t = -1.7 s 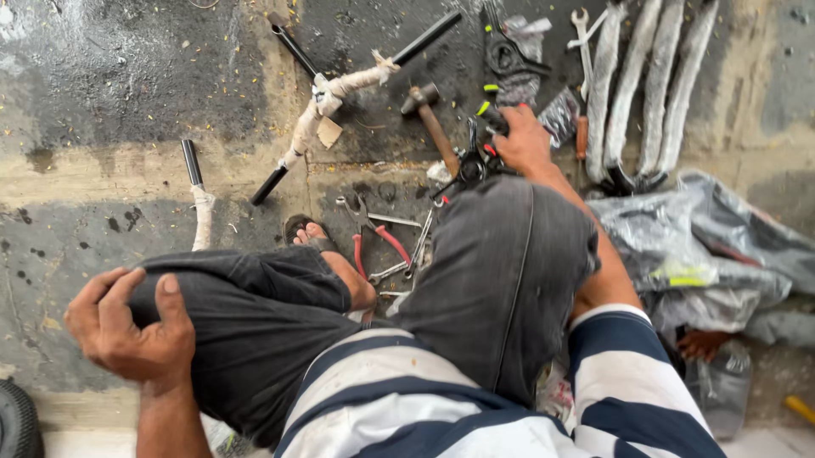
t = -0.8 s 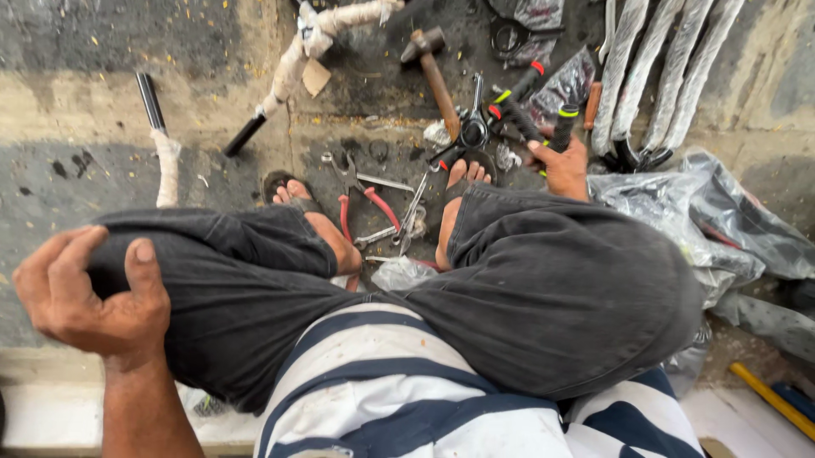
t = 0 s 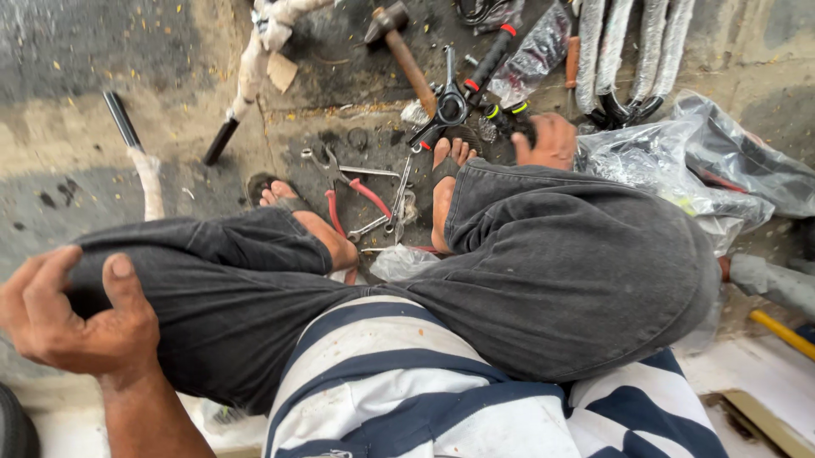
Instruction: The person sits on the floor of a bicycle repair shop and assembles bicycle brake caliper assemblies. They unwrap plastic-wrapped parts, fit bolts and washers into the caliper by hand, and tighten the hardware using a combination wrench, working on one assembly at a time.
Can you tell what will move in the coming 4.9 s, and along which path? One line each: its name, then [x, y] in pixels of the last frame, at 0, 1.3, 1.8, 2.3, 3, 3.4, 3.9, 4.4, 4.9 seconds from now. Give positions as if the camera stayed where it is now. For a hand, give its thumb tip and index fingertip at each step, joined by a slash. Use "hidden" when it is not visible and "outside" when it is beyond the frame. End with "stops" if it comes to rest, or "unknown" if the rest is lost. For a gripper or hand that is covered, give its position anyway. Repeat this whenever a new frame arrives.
pair of black handlebar grips with neon green ends: [509, 120] hidden hidden hidden hidden hidden [524, 168] stops
right hand: [510, 133]/[531, 114] [519, 140]/[519, 137] [607, 329]/[625, 330] [604, 315]/[638, 325] [598, 332]/[633, 340] [600, 357]/[620, 363] [498, 250]/[505, 241] [472, 258]/[478, 247] [566, 232]/[591, 234]

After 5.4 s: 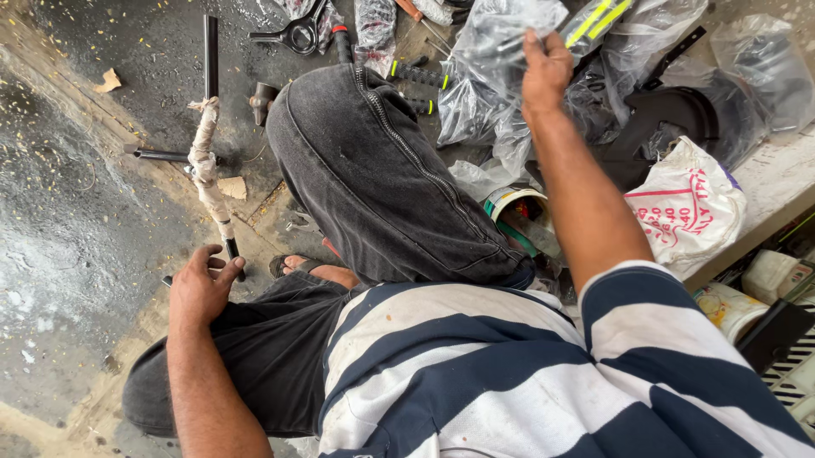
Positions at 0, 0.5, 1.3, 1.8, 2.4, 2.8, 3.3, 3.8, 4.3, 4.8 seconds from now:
clear plastic brake packaging bag: [503, 45] [580, 80] [643, 85] [593, 165] [620, 190] [620, 193] [650, 199] [632, 193] [600, 207] [609, 212]
black brake caliper with silver bolt: hidden [574, 85] [581, 131] [587, 171] hidden hidden hidden hidden [584, 213] [569, 226]
left hand: [241, 263]/[218, 251] [242, 239]/[220, 224] [315, 100]/[301, 72] [568, 149]/[566, 121] [552, 166]/[548, 159] [538, 170]/[538, 160] [564, 182]/[560, 177] [535, 134]/[528, 129] [556, 203]/[541, 173] [537, 185]/[529, 180]
right hand: [527, 13]/[525, 29] [654, 48]/[641, 49] [725, 104]/[723, 91] [659, 193]/[639, 172] [549, 201]/[587, 180] [554, 207]/[573, 203] [569, 218]/[581, 204] [564, 246]/[567, 246] [576, 236]/[598, 238] [547, 269]/[578, 268]

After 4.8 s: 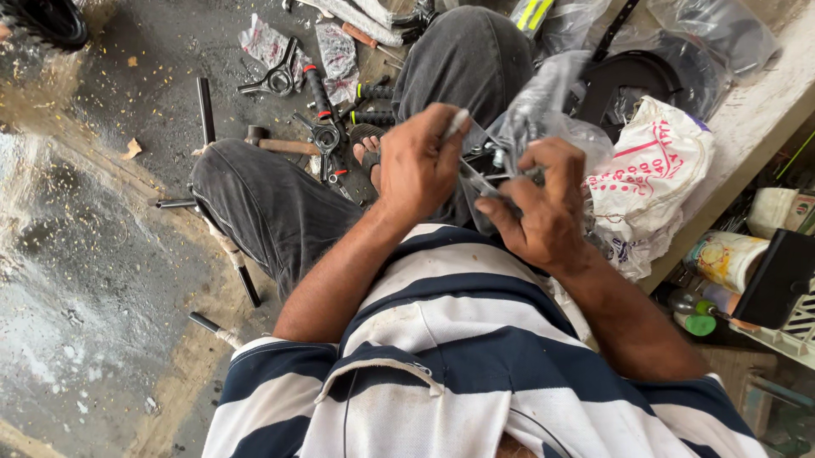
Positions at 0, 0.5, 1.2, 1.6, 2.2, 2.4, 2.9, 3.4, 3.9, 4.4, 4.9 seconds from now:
clear plastic brake packaging bag: [528, 140] [537, 159] [539, 144] [541, 156] [545, 140] [542, 141] [535, 145] [531, 148] [547, 144] stops
black brake caliper with silver bolt: [494, 159] [543, 155] [520, 179] [529, 171] [536, 176] [534, 174] [542, 145] [530, 158] [555, 137] [579, 132] [579, 135]
black brake set with coiled cable: hidden hidden hidden hidden hidden hidden [518, 144] [500, 161] [522, 140] hidden hidden
left hand: [457, 128]/[451, 127] [395, 109]/[408, 90] [510, 161]/[500, 154] [518, 153]/[502, 147] [520, 158]/[504, 148] [504, 165]/[498, 157] [439, 151]/[422, 166] [480, 162]/[458, 162] [483, 129]/[459, 137] [530, 136]/[497, 146] [556, 153]/[525, 159]
right hand: [484, 202]/[513, 196] [547, 191]/[559, 204] [530, 184]/[537, 162] [549, 170]/[537, 148] [545, 156]/[542, 137] [558, 136]/[558, 127] [618, 113]/[618, 111] [561, 93]/[564, 90] [631, 63]/[627, 70] [564, 162]/[622, 104] [561, 160]/[604, 109]

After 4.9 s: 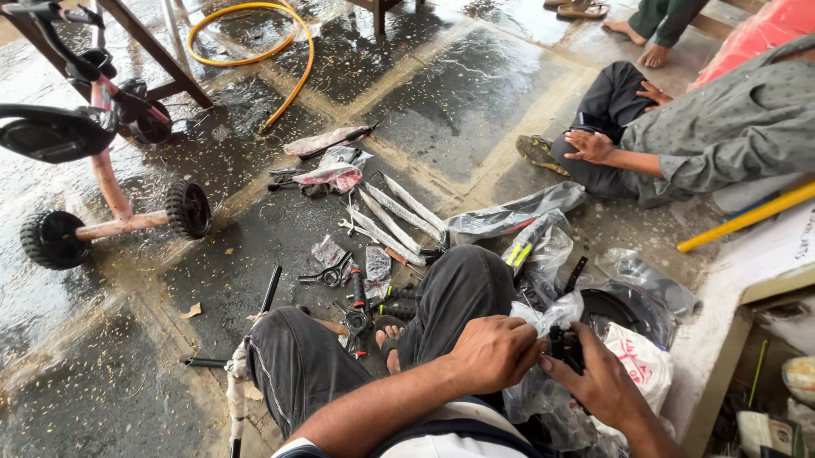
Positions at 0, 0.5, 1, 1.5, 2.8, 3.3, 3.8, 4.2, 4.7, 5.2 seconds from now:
clear plastic brake packaging bag: [541, 350] [553, 356] [544, 329] [551, 315] [370, 294] [318, 330] [304, 377] [300, 366] [302, 359] [267, 328]
black brake caliper with silver bolt: [564, 346] [578, 361] [545, 329] [559, 317] [508, 388] [488, 285] [450, 285] [450, 270] stops
black brake set with coiled cable: hidden hidden [521, 339] [525, 329] [531, 374] [467, 293] [419, 294] [412, 269] stops
left hand: [544, 347]/[521, 350] [552, 373]/[544, 358] [510, 318]/[501, 290] [484, 327]/[465, 330] [317, 285]/[312, 266] [315, 339]/[301, 323] [293, 375]/[300, 359] [289, 346]/[288, 338] [268, 335]/[272, 323] [223, 336]/[234, 321]
right hand: [553, 364]/[579, 329] [568, 371]/[576, 331] [546, 344]/[545, 316] [561, 332]/[565, 307] [530, 348]/[528, 326] [483, 275]/[495, 260] [449, 301]/[462, 270] [461, 304]/[467, 283] [345, 337]/[335, 323] [294, 318]/[286, 317]

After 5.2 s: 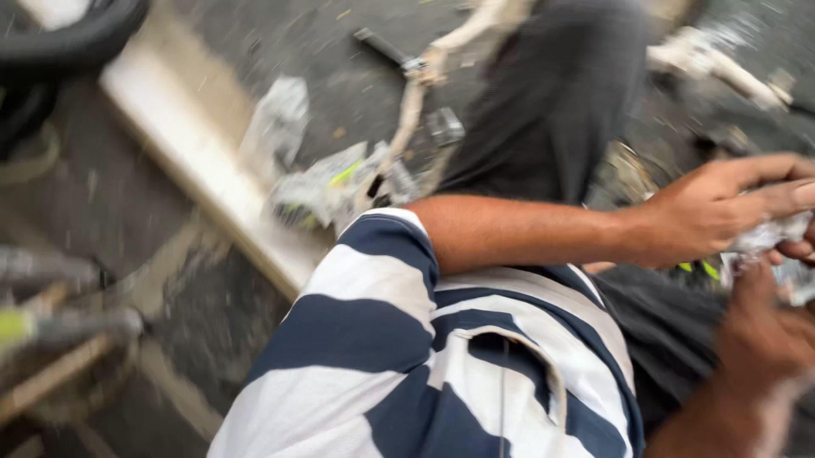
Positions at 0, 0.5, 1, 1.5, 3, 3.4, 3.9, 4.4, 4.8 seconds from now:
clear plastic brake packaging bag: [770, 239] [271, 113] [286, 131] hidden hidden hidden hidden hidden hidden
black brake caliper with silver bolt: [687, 370] [687, 370] [687, 370] [687, 370] [687, 370] [687, 370] [681, 363] [758, 423] outside
small clear bag of dark parts: [660, 379] [660, 379] [660, 379] [660, 379] [663, 386] [684, 424] [679, 438] [679, 438] hidden
left hand: [805, 182]/outside [297, 86]/[287, 101] [330, 133]/[287, 114] [398, 69]/[357, 47] [394, 55]/[362, 42] [401, 53]/[373, 45] [405, 55]/[385, 51] outside [725, 292]/outside
right hand: [763, 277]/[774, 265] [750, 224]/[759, 218] [629, 258]/[663, 222] outside [608, 366]/[616, 378] [623, 385]/[622, 386] [669, 364]/[695, 378] [768, 445]/[773, 441] outside

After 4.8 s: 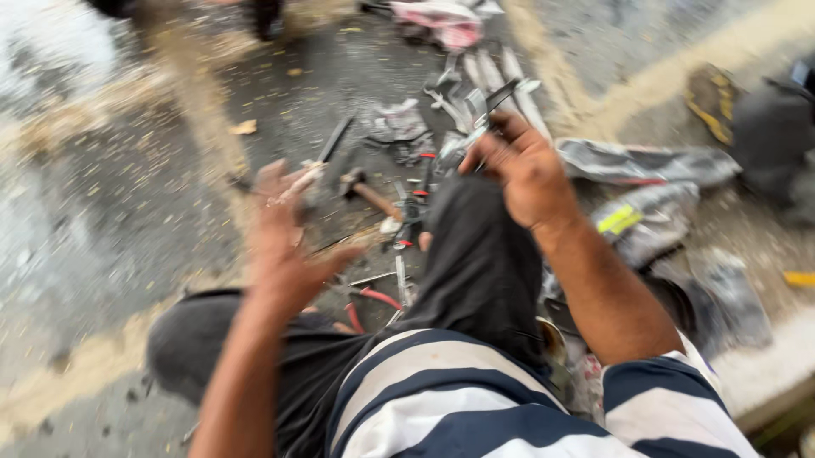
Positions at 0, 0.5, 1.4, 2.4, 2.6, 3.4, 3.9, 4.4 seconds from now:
black brake caliper with silver bolt: [484, 121] [344, 236] [351, 239] [350, 239] [344, 240] [352, 245] stops
left hand: [355, 258]/[309, 184] [371, 268]/[317, 201] [375, 270]/[328, 204] [375, 265]/[324, 203] [377, 268]/[324, 205] [379, 275]/[334, 207] [378, 273]/[330, 204] [378, 271]/[326, 202]
right hand: [488, 138]/[481, 126] [370, 206]/[375, 186] [377, 197]/[375, 180] [375, 199]/[368, 175] [375, 193]/[382, 191] [383, 190]/[397, 198] [385, 193]/[386, 189] [378, 197]/[370, 181]

